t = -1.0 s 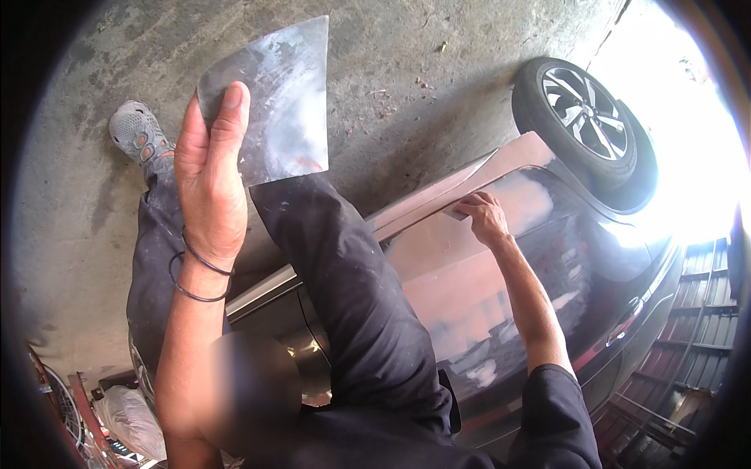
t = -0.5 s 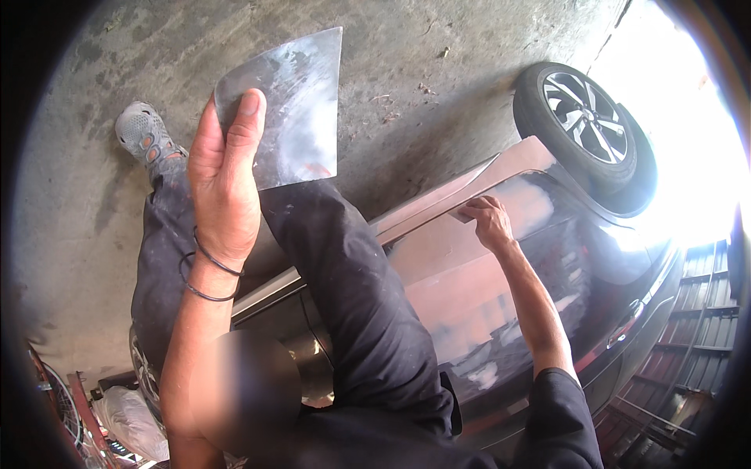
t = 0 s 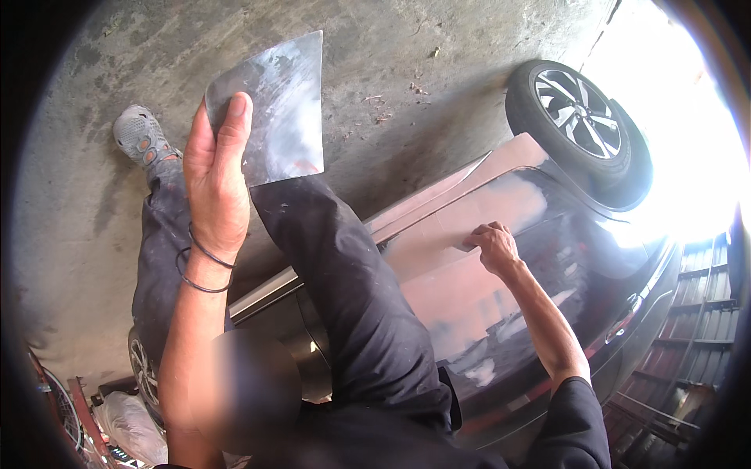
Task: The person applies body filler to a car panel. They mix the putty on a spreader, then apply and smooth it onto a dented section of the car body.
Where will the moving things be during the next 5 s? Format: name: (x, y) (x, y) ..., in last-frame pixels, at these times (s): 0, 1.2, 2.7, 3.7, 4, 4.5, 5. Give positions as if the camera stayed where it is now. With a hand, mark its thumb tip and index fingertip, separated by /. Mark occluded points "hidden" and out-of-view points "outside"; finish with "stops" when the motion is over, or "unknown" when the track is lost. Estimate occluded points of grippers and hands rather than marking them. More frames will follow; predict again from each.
large metal putty plate: (272, 111) (274, 118) (257, 126) (265, 126) stops
small filler spreader: (471, 242) (451, 263) (397, 250) (434, 232) (401, 246) (413, 249) (432, 253)
left hand: (229, 119)/(244, 87) (230, 122)/(245, 87) (216, 129)/(232, 95) stops
right hand: (482, 243)/(466, 241) (465, 266)/(449, 260) (411, 256)/(399, 246) (445, 239)/(432, 228) (415, 250)/(401, 240) (431, 257)/(416, 248) (445, 260)/(429, 254)

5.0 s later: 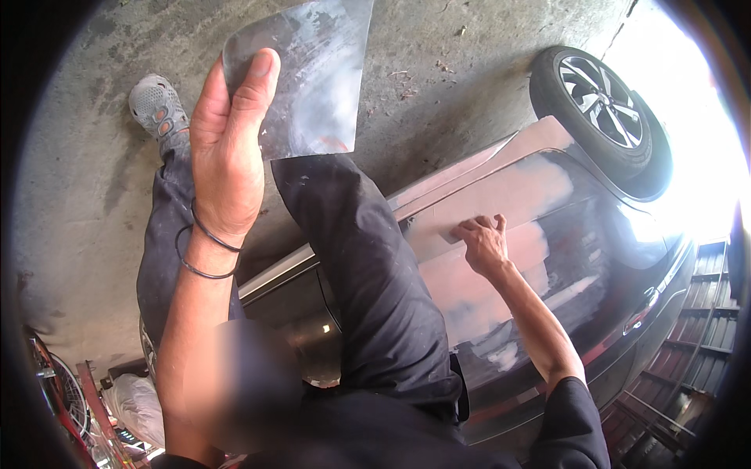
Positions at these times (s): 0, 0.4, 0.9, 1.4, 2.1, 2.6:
small filler spreader: (458, 232) (424, 219) (454, 268) (426, 232) (435, 266) (516, 177)
right hand: (470, 240)/(454, 233) (442, 223)/(425, 215) (473, 270)/(457, 260) (444, 237)/(428, 226) (451, 268)/(438, 259) (529, 195)/(519, 179)

